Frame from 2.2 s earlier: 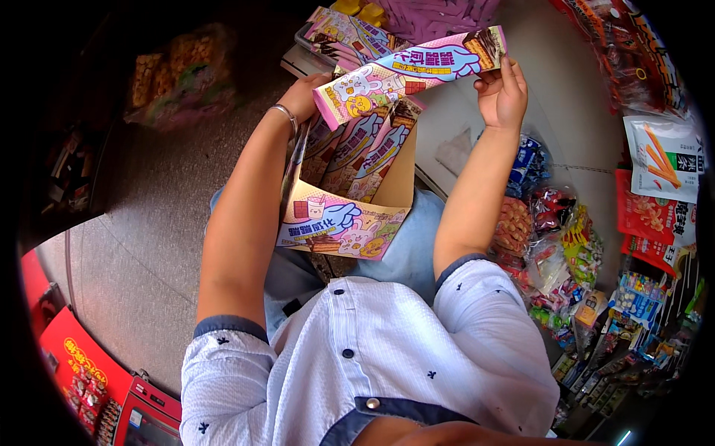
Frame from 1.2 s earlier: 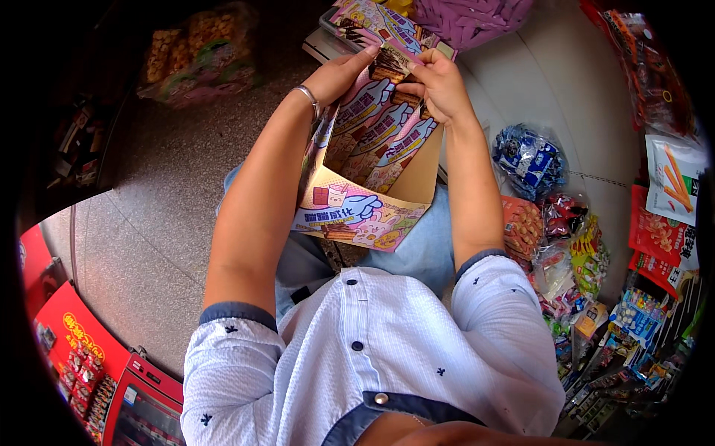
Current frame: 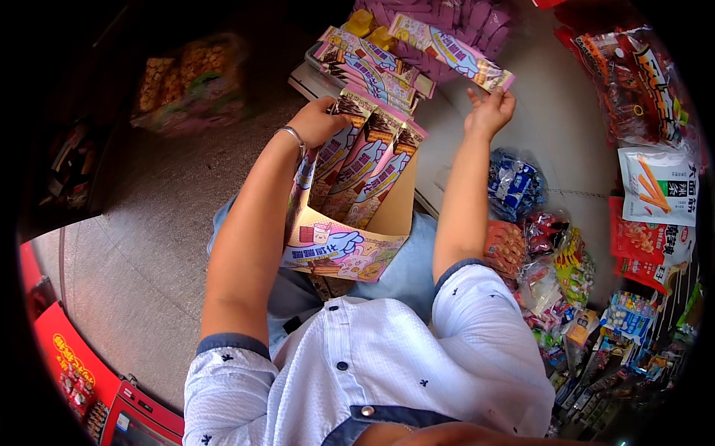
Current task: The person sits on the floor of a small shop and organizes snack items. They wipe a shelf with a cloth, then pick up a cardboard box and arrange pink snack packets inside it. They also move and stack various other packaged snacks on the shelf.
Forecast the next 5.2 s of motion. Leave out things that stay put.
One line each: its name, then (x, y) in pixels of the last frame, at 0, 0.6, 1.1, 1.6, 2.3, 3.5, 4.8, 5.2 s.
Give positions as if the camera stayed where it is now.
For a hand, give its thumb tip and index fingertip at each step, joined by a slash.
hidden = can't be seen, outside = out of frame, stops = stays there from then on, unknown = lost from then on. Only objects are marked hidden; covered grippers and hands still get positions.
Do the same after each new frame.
pink and yellow cardboard display box: (351, 212) (351, 212) (350, 215) (351, 211) (353, 213) (364, 227) (359, 213) (361, 251)
pink wafer packet: (334, 151) (336, 151) (336, 154) (335, 152) (340, 156) (343, 162) (339, 149) (335, 181)
pink wafer packet: (451, 51) (379, 165) (362, 169) (363, 170) (366, 171) (374, 180) (372, 168) (370, 199)
pink wafer packet: hidden hidden hidden (372, 57) (392, 42) (400, 196) (401, 186) (405, 217)
pink wafer packet: hidden hidden hidden hidden hidden (387, 69) (475, 71) (406, 116)
left hand: (348, 117)/(342, 112) (355, 117)/(350, 112) (356, 123)/(349, 117) (351, 125)/(341, 119) (359, 127)/(350, 118) (366, 130)/(367, 119) (356, 112)/(363, 105) (350, 128)/(360, 117)
right hand: (498, 87)/(496, 85) (435, 122)/(433, 122) (401, 122)/(403, 112) (403, 83)/(417, 65) (424, 64)/(427, 61) (426, 154)/(438, 120) (455, 124)/(473, 102) (470, 186)/(487, 132)

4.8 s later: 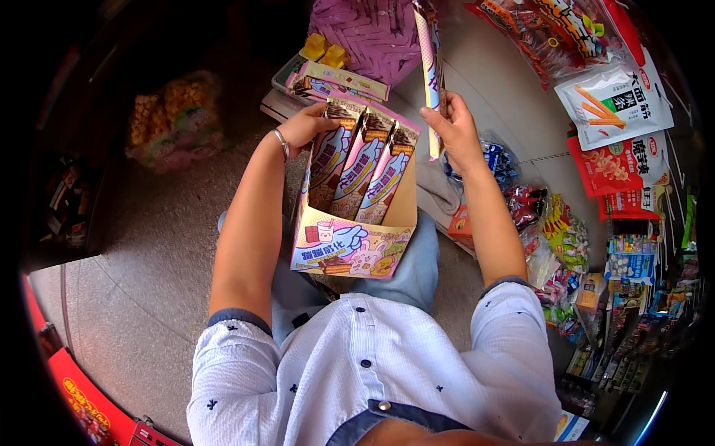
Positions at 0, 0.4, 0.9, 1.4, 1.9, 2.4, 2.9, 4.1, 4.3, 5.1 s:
pink and yellow cardboard display box: (355, 210) (364, 239) (368, 230) (368, 229) (368, 230) (346, 229) (353, 222) (351, 224) (350, 223) (350, 216)
pink wafer packet: (328, 156) (331, 180) (332, 175) hidden hidden hidden hidden hidden hidden hidden
pink wafer packet: (360, 167) (364, 190) (364, 182) (367, 172) (370, 160) (336, 175) (345, 171) hidden hidden hidden
pink wafer packet: (388, 178) (397, 200) (395, 190) (408, 156) (403, 164) (368, 176) (376, 176) (375, 186) (375, 176) (382, 176)
pink wafer packet: (430, 69) (382, 113) (393, 128) (361, 142) (339, 161) (291, 186) (303, 182) (305, 179) (299, 190) (310, 169)
pink wafer packet: hidden hidden hidden hidden hidden (342, 98) (345, 94) (348, 174) (345, 177) (352, 170)
pink wafer packet: hidden hidden hidden hidden hidden (370, 73) (370, 73) (370, 73) (353, 78) (425, 66)
left hand: (338, 121)/(342, 115) (338, 131)/(343, 122) (333, 121)/(339, 117) (335, 115)/(344, 116) (350, 132)/(347, 123) (307, 137)/(303, 130) (323, 135)/(317, 127) (323, 136)/(315, 127) (320, 138)/(311, 129) (329, 132)/(325, 123)
right hand: (423, 111)/(434, 93) (445, 154)/(448, 107) (455, 159)/(449, 116) (362, 202)/(377, 151) (366, 206)/(351, 185) (360, 117)/(363, 96) (353, 112)/(365, 89) (369, 143)/(359, 138) (373, 86)/(377, 74) (426, 67)/(422, 68)

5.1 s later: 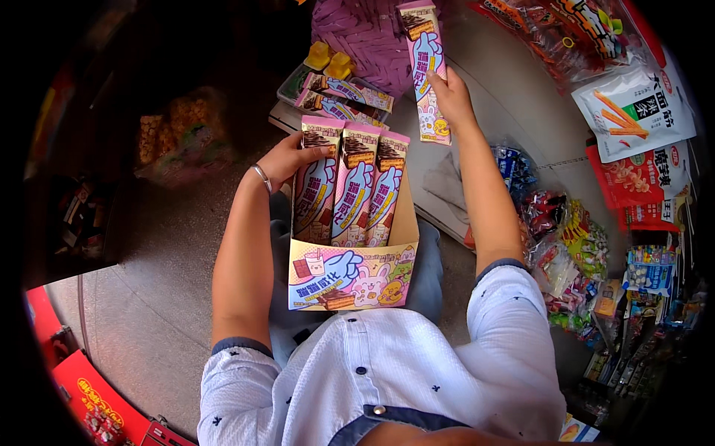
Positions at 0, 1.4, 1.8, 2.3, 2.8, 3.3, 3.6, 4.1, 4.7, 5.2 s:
pink and yellow cardboard display box: (353, 234) (356, 245) (356, 245) (356, 246) (353, 252) (354, 238) (360, 240) (357, 240) (356, 245) (357, 239)
pink wafer packet: (315, 184) (318, 187) (318, 188) (317, 192) (309, 200) (316, 183) hidden hidden hidden hidden
pink wafer packet: (354, 187) (355, 192) (358, 188) (353, 197) (349, 202) (353, 187) (377, 148) (365, 176) (354, 198) (354, 195)
pink wafer packet: (427, 72) (386, 200) (396, 186) (384, 205) (381, 198) (386, 192) (403, 166) (398, 182) (385, 199) (386, 192)
pink wafer packet: (335, 108) (335, 108) (335, 108) (335, 108) (341, 116) (448, 58) (341, 161) (324, 177) (314, 198) (314, 204)
left hand: (328, 149)/(325, 138) (328, 150)/(330, 136) (329, 151)/(330, 137) (328, 157)/(323, 142) (319, 165)/(311, 147) (321, 135)/(323, 138) (317, 120)/(336, 132) (328, 130)/(334, 133) (334, 157)/(321, 145) (332, 162)/(320, 147)
right hand: (429, 73)/(425, 74) (397, 137)/(395, 126) (377, 236)/(367, 227) (391, 167)/(373, 155) (362, 136)/(369, 110) (446, 88)/(456, 76) (350, 192)/(346, 181) (338, 225)/(347, 226) (383, 96)/(387, 84) (376, 111)/(380, 98)

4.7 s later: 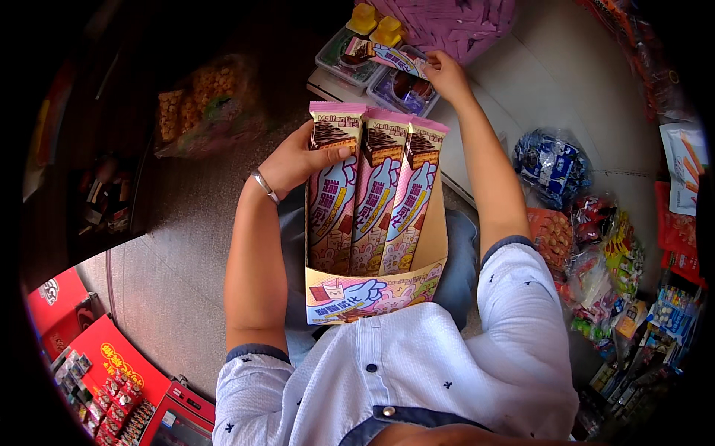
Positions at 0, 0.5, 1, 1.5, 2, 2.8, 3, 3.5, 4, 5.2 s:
pink and yellow cardboard display box: (374, 251) (374, 246) (373, 242) (379, 242) (374, 247) (469, 135) (454, 120) (484, 98) (473, 84) (476, 79)
pink wafer packet: (411, 201) (411, 192) (412, 201) (422, 203) (416, 201) (500, 123) (484, 113) (509, 102) (498, 86) (500, 84)
pink wafer packet: (333, 190) (331, 197) (338, 171) (344, 169) (337, 176) (456, 97) (444, 86) (478, 70) (462, 59) (469, 55)
pink wafer packet: (391, 58) (390, 58) (537, 84) (378, 210) (379, 191) (479, 111) (465, 100) (493, 85) (479, 73) (484, 69)
white cleaning cloth: (492, 185) (492, 185) (492, 185) (492, 185) (492, 185) (492, 185) (492, 185) (492, 185) (492, 185) (526, 184)
left hand: (351, 150)/(341, 129) (348, 157)/(338, 133) (353, 141)/(350, 124) (354, 143)/(358, 125) (349, 141)/(347, 120) (399, 160)/(392, 121) (385, 160)/(379, 123) (389, 185)/(387, 142) (394, 191)/(394, 152) (459, 187)/(451, 160)
right hand: (420, 66)/(425, 52) (414, 81)/(419, 66) (502, 109)/(513, 96) (399, 214)/(393, 182) (431, 239)/(430, 221) (499, 156)/(499, 148) (480, 144)/(481, 138) (499, 128)/(506, 123) (485, 116)/(495, 110) (528, 197)/(535, 176)

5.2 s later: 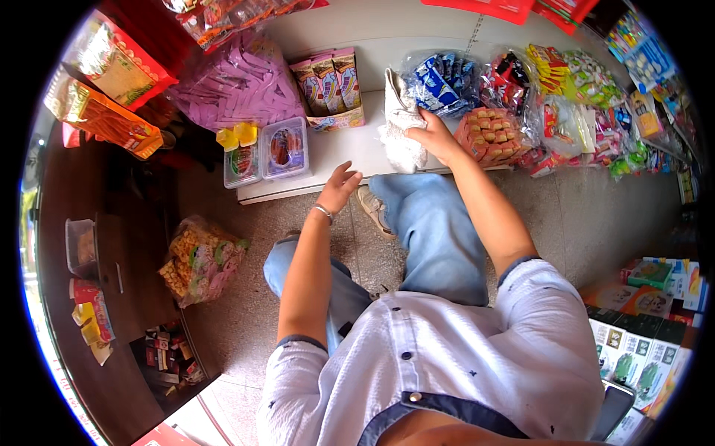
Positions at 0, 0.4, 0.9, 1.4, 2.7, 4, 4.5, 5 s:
white cleaning cloth: (401, 125) (371, 231) (431, 191) (451, 174) (429, 177) (440, 179) (455, 192) (447, 197)
clear bag of blue snack packets: (442, 83) (442, 83) (442, 83) (442, 83) (437, 92) (435, 86) (427, 82) (439, 88)
left hand: (361, 175)/(349, 163) (396, 216)/(395, 200) (407, 170)/(417, 167) (449, 123)/(444, 117) (398, 95)/(397, 93) (434, 79)/(430, 73) (456, 80)/(457, 77) (454, 95)/(455, 82)
right hand: (407, 131)/(401, 113) (383, 255)/(374, 210) (421, 182)/(416, 162) (450, 191)/(451, 171) (430, 204)/(430, 186) (439, 211)/(442, 190) (448, 214)/(450, 196) (444, 193)/(441, 175)

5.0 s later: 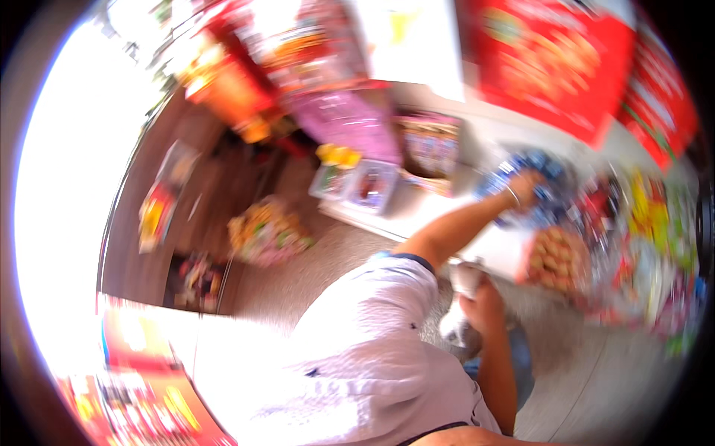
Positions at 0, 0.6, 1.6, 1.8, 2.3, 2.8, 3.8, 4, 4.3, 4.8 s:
white cleaning cloth: (463, 301) (481, 247) (499, 245) (514, 248) (508, 263) (508, 259) (504, 253) (515, 267) (499, 260) (472, 235)
orange box of snack bars: (555, 261) (555, 261) (555, 261) (555, 260) (552, 257) (546, 249) (447, 231) (422, 231) (422, 221) (429, 223)
left hand: (535, 200)/(542, 186) (476, 245)/(483, 235) (490, 240)/(495, 239) (496, 251)/(499, 249) (520, 258)/(520, 254) (510, 254)/(508, 251) (410, 241)/(411, 239) (393, 245)/(394, 243) (410, 243)/(404, 238) (428, 257)/(407, 240)
right hand: (463, 296)/(471, 278) (494, 244)/(493, 228) (488, 265)/(516, 243) (499, 271)/(529, 251) (493, 290)/(522, 265) (489, 287)/(518, 261) (493, 270)/(515, 251) (512, 268)/(539, 252) (500, 256)/(517, 246) (468, 224)/(482, 220)

